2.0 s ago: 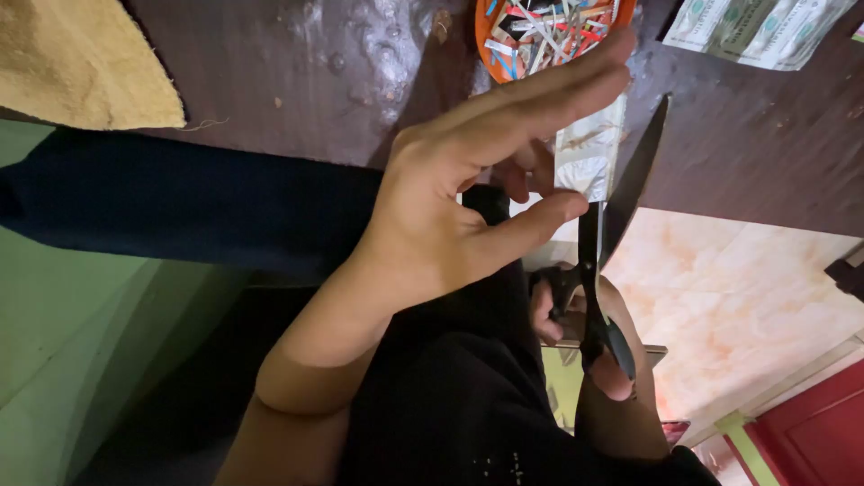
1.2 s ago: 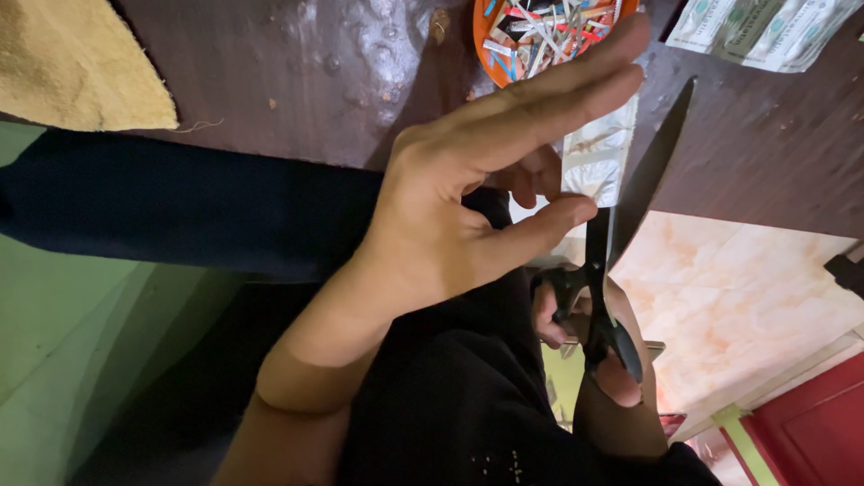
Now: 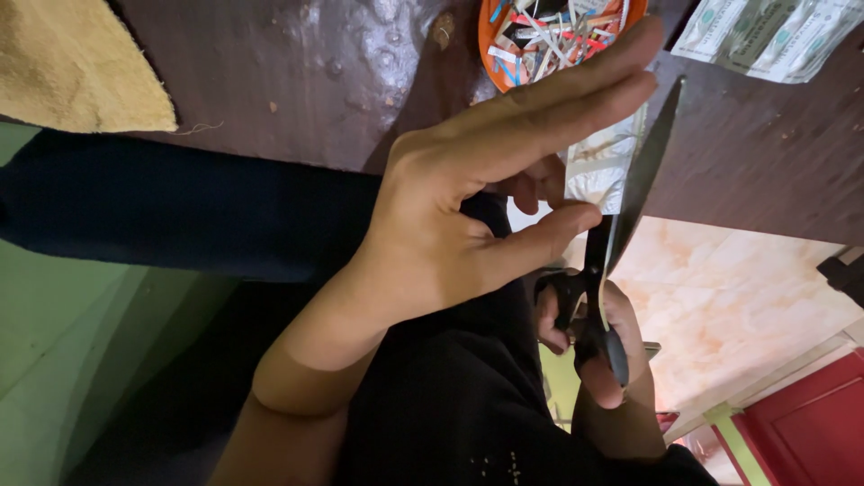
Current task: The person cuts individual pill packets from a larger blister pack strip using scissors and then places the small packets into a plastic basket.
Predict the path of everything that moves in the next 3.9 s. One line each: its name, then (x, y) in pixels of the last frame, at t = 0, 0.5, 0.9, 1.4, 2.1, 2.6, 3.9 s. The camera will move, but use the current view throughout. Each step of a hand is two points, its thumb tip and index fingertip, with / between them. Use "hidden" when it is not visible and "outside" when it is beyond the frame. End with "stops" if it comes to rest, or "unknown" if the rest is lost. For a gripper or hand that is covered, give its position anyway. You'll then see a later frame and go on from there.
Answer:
black-handled scissors: (599, 263) (591, 259) (591, 259) (589, 250) (603, 222) (587, 259) (588, 258)
small silver foil pill packet: (602, 165) (596, 157) (598, 161) (594, 156) (571, 139) (570, 150) (559, 186)
left hand: (569, 219)/(615, 104) (578, 215)/(613, 93) (580, 222)/(628, 87) (576, 213)/(615, 96) (552, 182)/(568, 115) (570, 178)/(565, 152) (560, 195)/(571, 170)
right hand: (621, 406)/(546, 312) (602, 390)/(541, 317) (609, 383)/(543, 314) (603, 362)/(547, 303) (623, 337)/(552, 275) (616, 379)/(540, 308) (594, 311)/(541, 304)

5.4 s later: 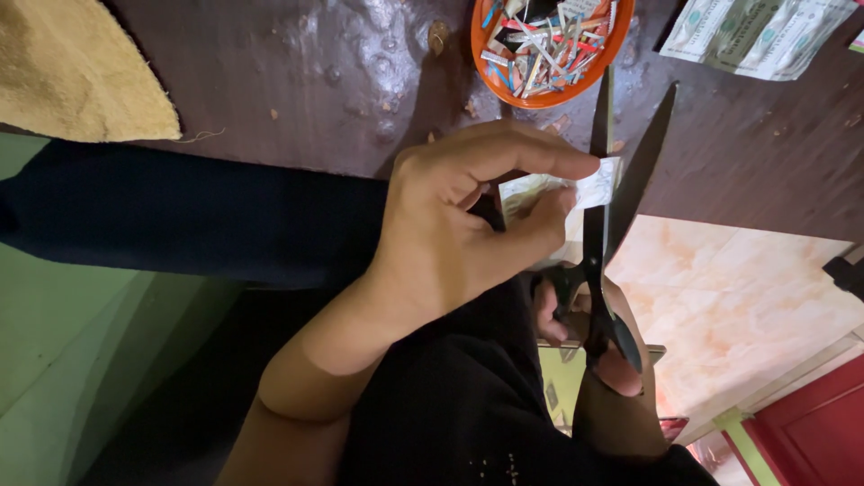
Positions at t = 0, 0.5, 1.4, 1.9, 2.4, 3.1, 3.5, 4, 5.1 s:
black-handled scissors: (595, 254) (595, 252) (584, 237) (598, 231) (574, 260) (584, 251) (584, 249) (587, 246) (721, 221)
small silver foil pill packet: (564, 186) (563, 187) (549, 159) (558, 126) (585, 150) (592, 172) (593, 168) (589, 162) (812, 130)
left hand: (565, 200)/(573, 179) (563, 202)/(583, 163) (553, 164)/(557, 142) (560, 163)/(551, 142) (561, 177)/(551, 155) (568, 195)/(571, 153) (568, 190)/(574, 146) (574, 184)/(573, 139) (840, 146)/(860, 108)
right hand: (581, 289)/(549, 308) (612, 345)/(549, 305) (607, 345)/(546, 293) (632, 354)/(550, 285) (605, 369)/(536, 300) (623, 374)/(534, 293) (620, 376)/(535, 292) (611, 370)/(543, 298) (753, 345)/(660, 286)

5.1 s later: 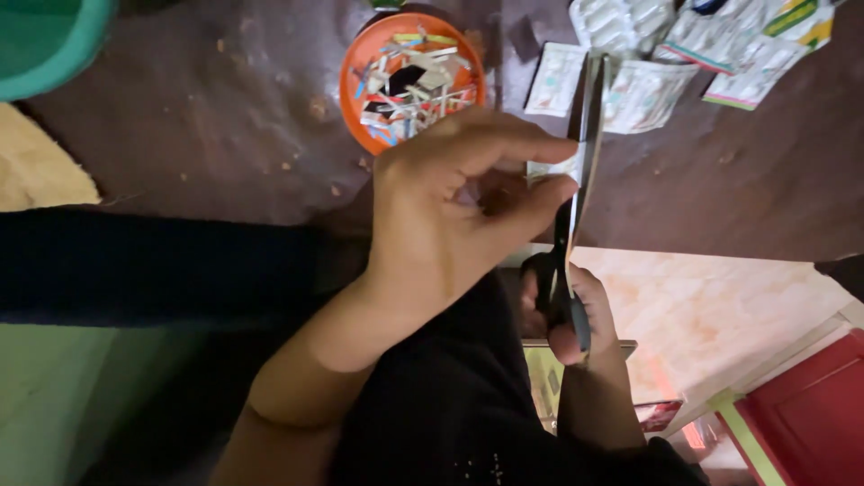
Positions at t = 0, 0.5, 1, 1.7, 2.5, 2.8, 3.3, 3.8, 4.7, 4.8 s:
black-handled scissors: (566, 236) (681, 176) (676, 184) (641, 196) (567, 198) (582, 196) (539, 202) (534, 109) outside outside
small silver foil pill packet: (556, 169) outside outside outside outside (488, 1) (411, 107) (355, 122) (333, 120) (338, 121)
long silver foil strip with green print: (610, 89) (610, 89) (610, 89) (610, 89) (610, 89) (610, 89) (610, 89) (610, 89) (594, 85) (596, 102)
left hand: (562, 185)/(558, 157) (529, 1)/outside (535, 5)/outside (510, 18)/outside (486, 57)/outside (481, 19)/outside (408, 134)/(410, 109) (348, 149)/(337, 128) (326, 146)/(314, 129) (330, 150)/(319, 131)
right hand: (580, 351)/(532, 297) (678, 298)/(612, 237) (670, 299)/(609, 243) (648, 314)/(583, 251) (577, 309)/(531, 253) (587, 303)/(541, 252) (543, 300)/(506, 247) (484, 155)/(504, 155) (503, 33)/outside (505, 40)/outside

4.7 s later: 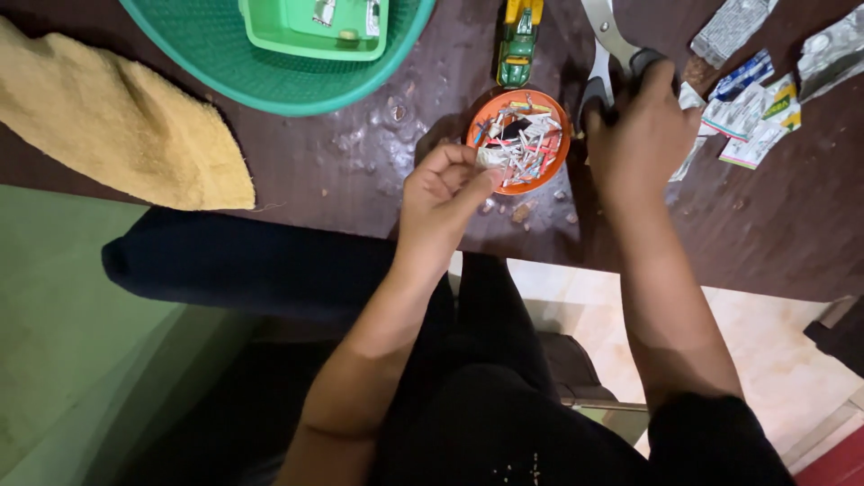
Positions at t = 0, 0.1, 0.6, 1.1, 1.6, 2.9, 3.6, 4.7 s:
black-handled scissors: (610, 40) (624, 42) (625, 115) (617, 125) (608, 199) (746, 226) (701, 166) (795, 202)
small silver foil pill packet: (493, 159) (495, 160) (494, 176) (507, 193) (537, 209) (610, 268) (495, 199) hidden
long silver foil strip with green print: (689, 142) (692, 152) (673, 182) (648, 186) stops
white blister pack: (691, 100) (695, 103) (678, 118) stops
left hand: (494, 176)/(485, 164) (494, 179)/(486, 165) (494, 196)/(485, 184) (504, 212)/(499, 197) (514, 233)/(519, 217) (593, 302)/(594, 258) (465, 207)/(476, 197) (605, 170)/(607, 147)
right hand: (603, 110)/(645, 80) (605, 114)/(648, 86) (574, 150)/(596, 141) (582, 142)/(592, 149) (618, 322)/(535, 268) (637, 274)/(647, 253) (612, 238)/(608, 211) (729, 216)/(738, 206)

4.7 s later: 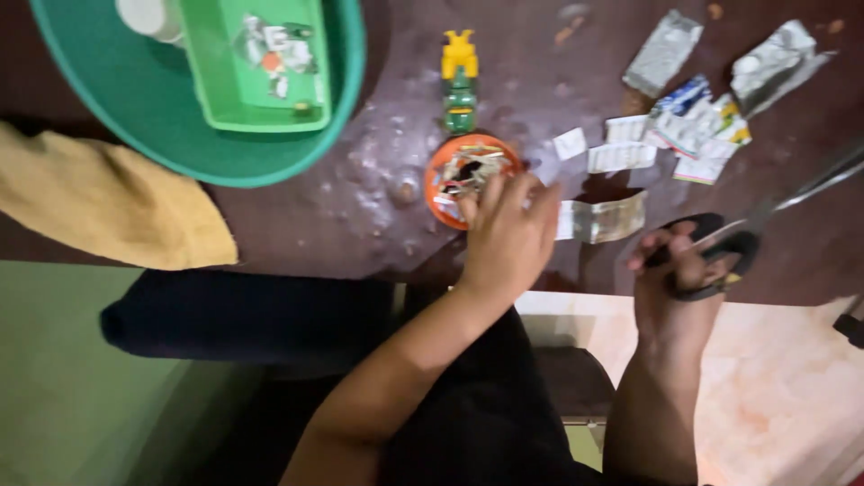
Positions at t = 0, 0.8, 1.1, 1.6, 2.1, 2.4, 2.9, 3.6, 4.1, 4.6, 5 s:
black-handled scissors: (749, 223) (733, 208) (749, 192) (687, 213) (691, 243) (696, 253) (700, 287) (689, 302) (684, 295) (644, 270) (577, 214)
small pill packet with pink and green stripe: (570, 143) (613, 194) (622, 241) (540, 264) (563, 295) (574, 333) (574, 358) (573, 361) (569, 353) (523, 318) (268, 126)
left hand: (556, 208)/(556, 187) (607, 187)/(612, 168) (610, 232)/(603, 207) (532, 286)/(504, 200) (559, 311)/(531, 234) (566, 364)/(589, 368) (552, 398)/(530, 320) (546, 378)/(516, 314) (555, 393)/(516, 321) (500, 340)/(457, 281) (258, 144)/(211, 111)
right hand: (686, 240)/(697, 228) (669, 266)/(667, 244) (644, 265)/(647, 227) (568, 270)/(588, 237) (590, 302)/(606, 270) (603, 326)/(609, 301) (601, 358)/(612, 326) (594, 376)/(600, 331) (585, 365)/(599, 325) (550, 347)/(566, 298) (506, 287)/(518, 260)

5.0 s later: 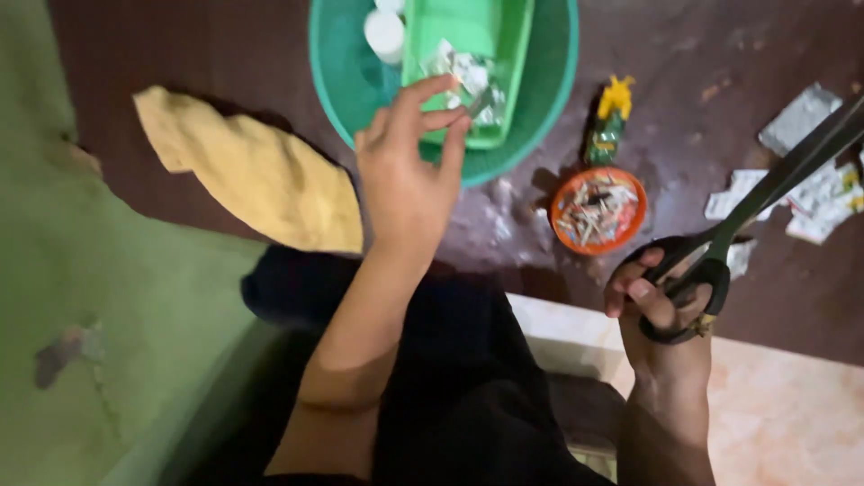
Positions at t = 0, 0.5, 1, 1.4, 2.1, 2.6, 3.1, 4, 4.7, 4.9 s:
black-handled scissors: (729, 229) outside outside (854, 305) outside (763, 255) (634, 222) (749, 146) (756, 110) (753, 107)
grey printed blister pack: (801, 120) (801, 120) (801, 120) (823, 116) (744, 283) (641, 287) (539, 272) (645, 126) (658, 64) (658, 64)
light green rectangular plastic tray: (466, 65) (466, 65) (466, 65) (466, 65) (466, 65) (466, 65) (466, 65) (455, 77) (455, 84) (453, 85)
left hand: (464, 117)/(448, 82) (639, 170)/(648, 140) (857, 257)/outside outside (814, 290)/(827, 266) (670, 303)/(686, 276) (530, 281)/(534, 261) (450, 89)/(458, 73) (438, 55)/(455, 40) (438, 57)/(454, 44)
right hand: (636, 287)/(651, 264) (759, 253)/(777, 252) (841, 325)/(856, 315) (795, 336)/(802, 320) (862, 321)/(852, 288) (657, 302)/(683, 273) (558, 275)/(581, 245) (666, 152)/(694, 146) (692, 116)/(708, 110) (684, 117)/(707, 112)

